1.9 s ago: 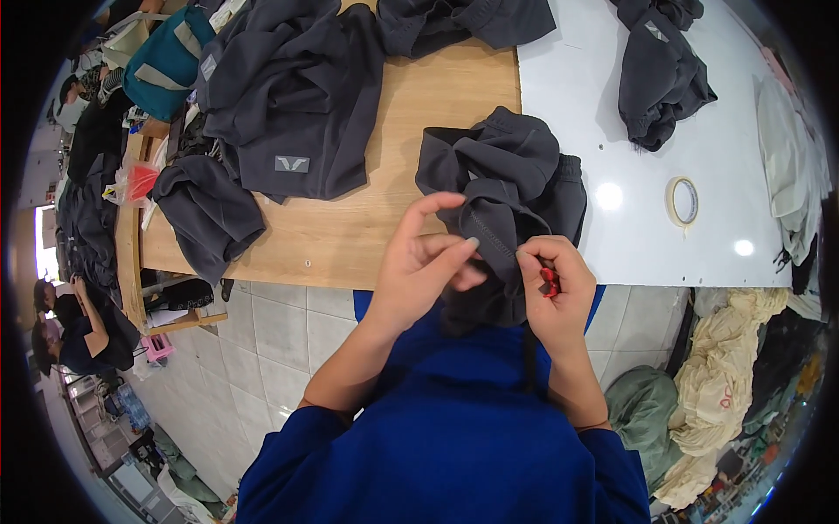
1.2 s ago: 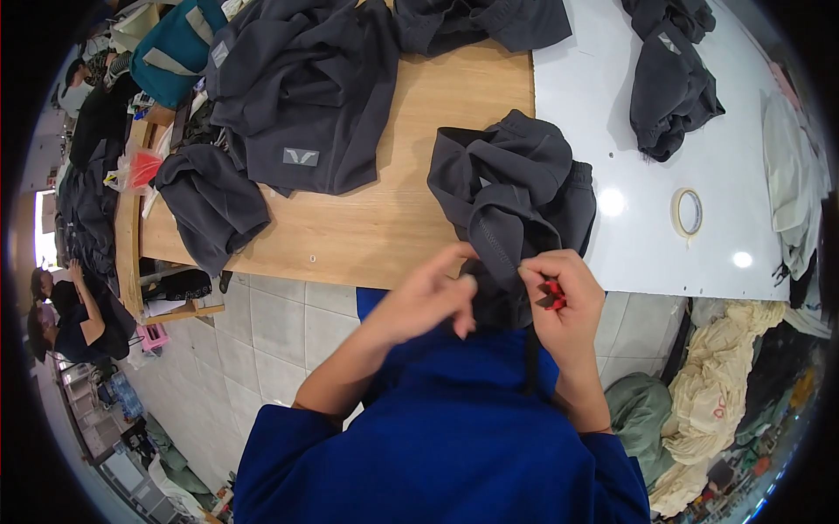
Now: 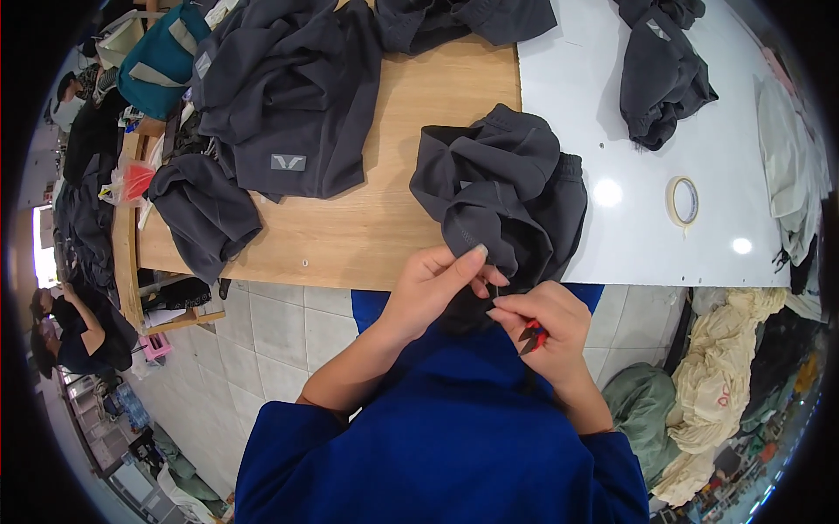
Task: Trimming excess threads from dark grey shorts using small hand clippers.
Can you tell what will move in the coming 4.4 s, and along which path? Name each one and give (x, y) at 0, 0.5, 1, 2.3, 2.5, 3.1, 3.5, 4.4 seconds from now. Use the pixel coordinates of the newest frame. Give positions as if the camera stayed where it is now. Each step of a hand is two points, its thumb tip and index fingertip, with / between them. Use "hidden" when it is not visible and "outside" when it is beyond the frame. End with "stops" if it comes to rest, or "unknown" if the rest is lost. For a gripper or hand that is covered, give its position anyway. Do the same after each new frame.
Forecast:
red thread clippers: (534, 335) (549, 279) (521, 279) (568, 267) (551, 277) (530, 286) (525, 289) (520, 291)
left hand: (479, 253)/(495, 265) (478, 275)/(492, 255) (482, 289)/(496, 258) (495, 257)/(497, 261) (476, 236)/(492, 254) (467, 234)/(484, 247) (467, 240)/(483, 250) (474, 249)/(487, 257)
right hand: (494, 311)/(506, 301) (523, 289)/(547, 255) (508, 279)/(522, 249) (556, 277)/(571, 239) (544, 285)/(558, 250) (528, 290)/(535, 260) (524, 294)/(531, 264) (521, 296)/(523, 269)

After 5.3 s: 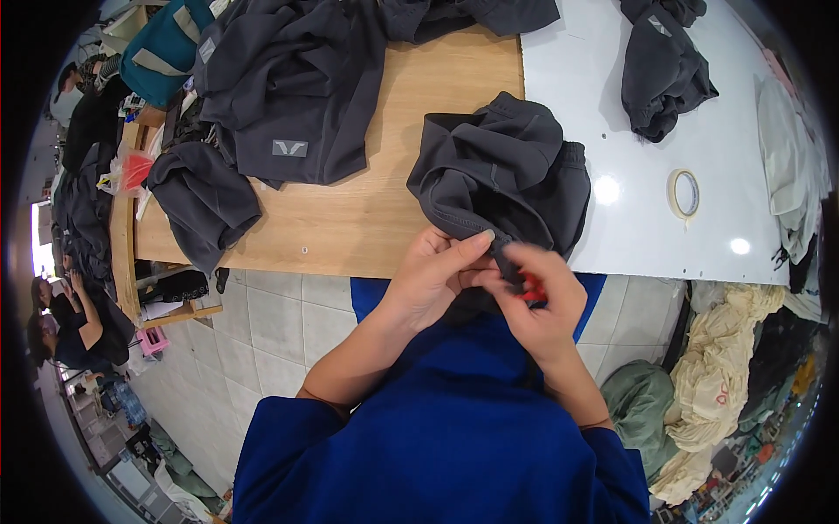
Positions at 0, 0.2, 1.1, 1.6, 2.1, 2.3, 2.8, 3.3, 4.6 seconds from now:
red thread clippers: (532, 288) (486, 358) (534, 263) (535, 263) (532, 262) (527, 260) (549, 270) (532, 262) (537, 273)
left hand: (475, 233)/(488, 228) (466, 220)/(481, 215) (479, 238)/(485, 215) (482, 240)/(488, 217) (481, 242)/(490, 220) (482, 243)/(490, 220) (487, 246)/(489, 224) (489, 251)/(490, 229) (422, 204)/(445, 200)
right hand: (508, 281)/(517, 251) (477, 336)/(467, 324) (521, 263)/(533, 229) (524, 263)/(535, 231) (522, 261)/(534, 231) (520, 262)/(530, 236) (528, 270)/(540, 236) (522, 266)/(535, 235) (509, 274)/(513, 285)

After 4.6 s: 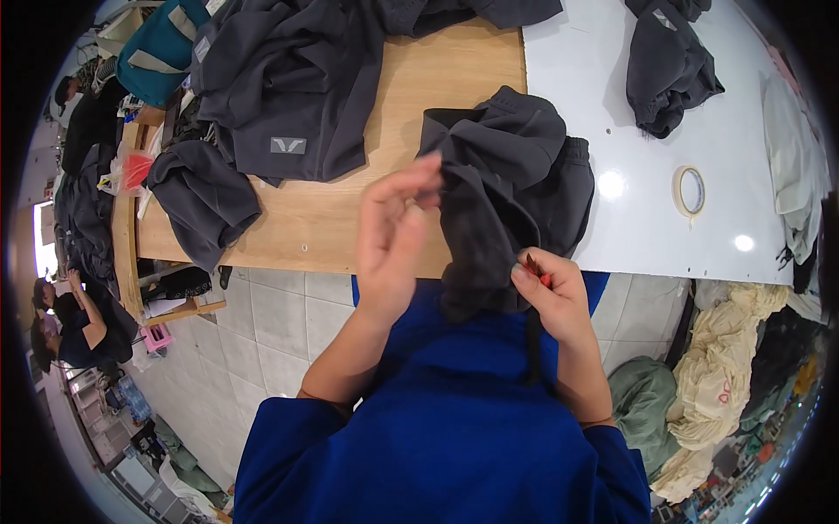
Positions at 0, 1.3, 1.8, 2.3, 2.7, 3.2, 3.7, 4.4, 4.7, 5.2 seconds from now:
red thread clippers: (537, 272) (540, 272) (537, 273) (537, 275) (531, 271) (532, 272) (533, 273) (529, 270) (563, 262) (577, 245)
left hand: (418, 203)/(441, 199) (483, 234)/(504, 242) (481, 234)/(501, 247) (483, 233)/(502, 249) (487, 232)/(506, 246) (482, 229)/(504, 243) (481, 224)/(500, 238) (483, 228)/(501, 236) (489, 233)/(507, 246) (458, 203)/(478, 210)
right hand: (509, 273)/(514, 284) (525, 273)/(536, 243) (524, 279)/(534, 250) (522, 280)/(531, 249) (519, 276)/(529, 251) (518, 278)/(531, 251) (520, 282)/(532, 252) (521, 276)/(530, 249) (519, 282)/(546, 230) (553, 253)/(563, 219)

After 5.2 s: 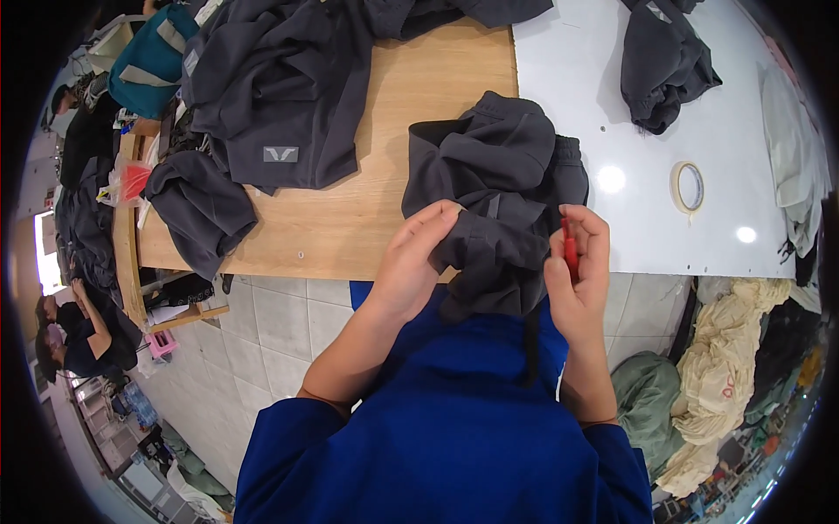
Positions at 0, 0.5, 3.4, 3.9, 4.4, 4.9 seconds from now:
dark grey shorts: (496, 194) (496, 190) (496, 206) (496, 206) (480, 213) (473, 175)
red thread clippers: (570, 249) (536, 260) (633, 258) (626, 254) (554, 252) (778, 321)
left hand: (450, 208)/(470, 216) (462, 221)/(476, 221) unknown
right hand: (546, 258)/(557, 223) (522, 268)/(535, 234) (626, 237)/(604, 231) (614, 237)/(594, 228) (537, 255)/(535, 240) (778, 313)/(749, 315)

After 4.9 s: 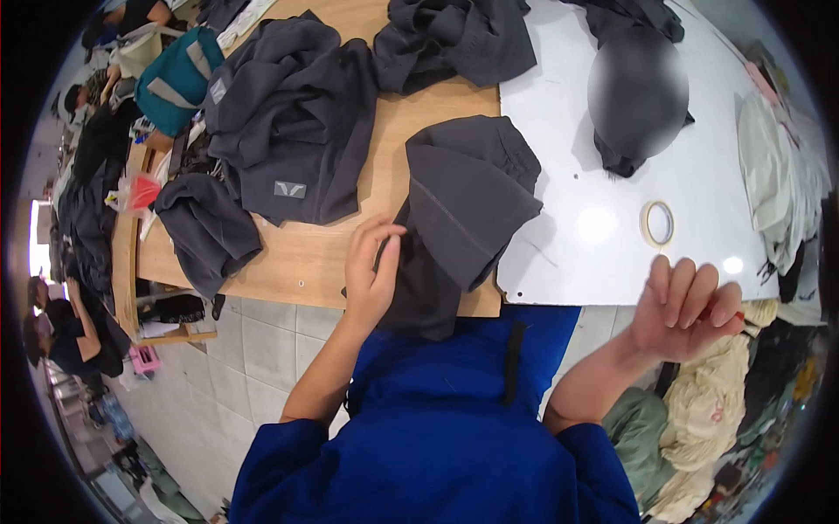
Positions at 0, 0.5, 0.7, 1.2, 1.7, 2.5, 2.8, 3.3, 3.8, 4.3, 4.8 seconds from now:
red thread clippers: (734, 318) (522, 249) (520, 258) (550, 261) (527, 308) (526, 284) (518, 286) (511, 289) (508, 287) stops
left hand: (402, 244)/(400, 229) (445, 205)/(464, 219) (442, 213)/(463, 215) (401, 218)/(408, 211) (422, 242)/(445, 253) (451, 266)/(455, 241) (460, 279)/(460, 253) (464, 285)/(463, 257) (464, 289)/(466, 259) (470, 283)/(475, 260) (467, 285)/(472, 263)
right hand: (734, 312)/(703, 319) (509, 244)/(499, 247) (496, 248)/(497, 246) (532, 253)/(525, 253) (507, 288)/(503, 287) (510, 291)/(517, 264) (506, 291)/(516, 267) (504, 291)/(513, 270) stops

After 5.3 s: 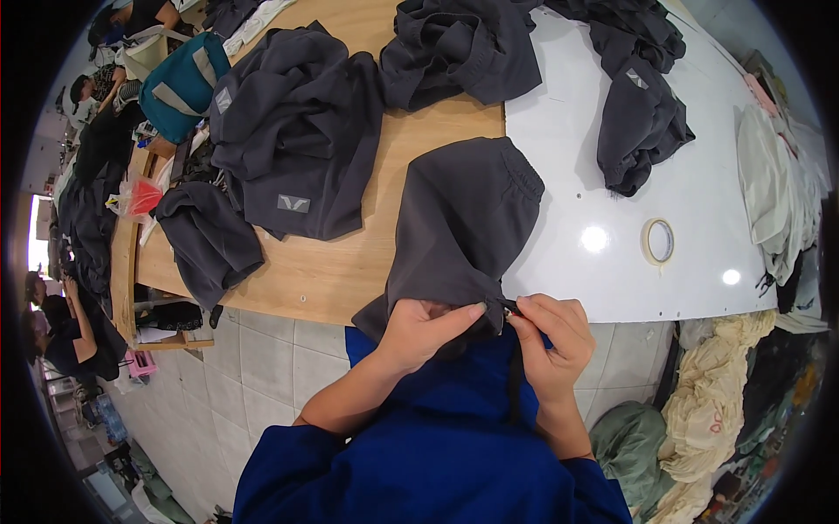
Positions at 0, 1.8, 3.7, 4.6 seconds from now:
red thread clippers: (513, 309) (509, 317) (513, 308) (550, 298)
right hand: (514, 319)/(523, 301) (511, 323)/(520, 308) (505, 312)/(516, 283) (519, 294)/(507, 292)

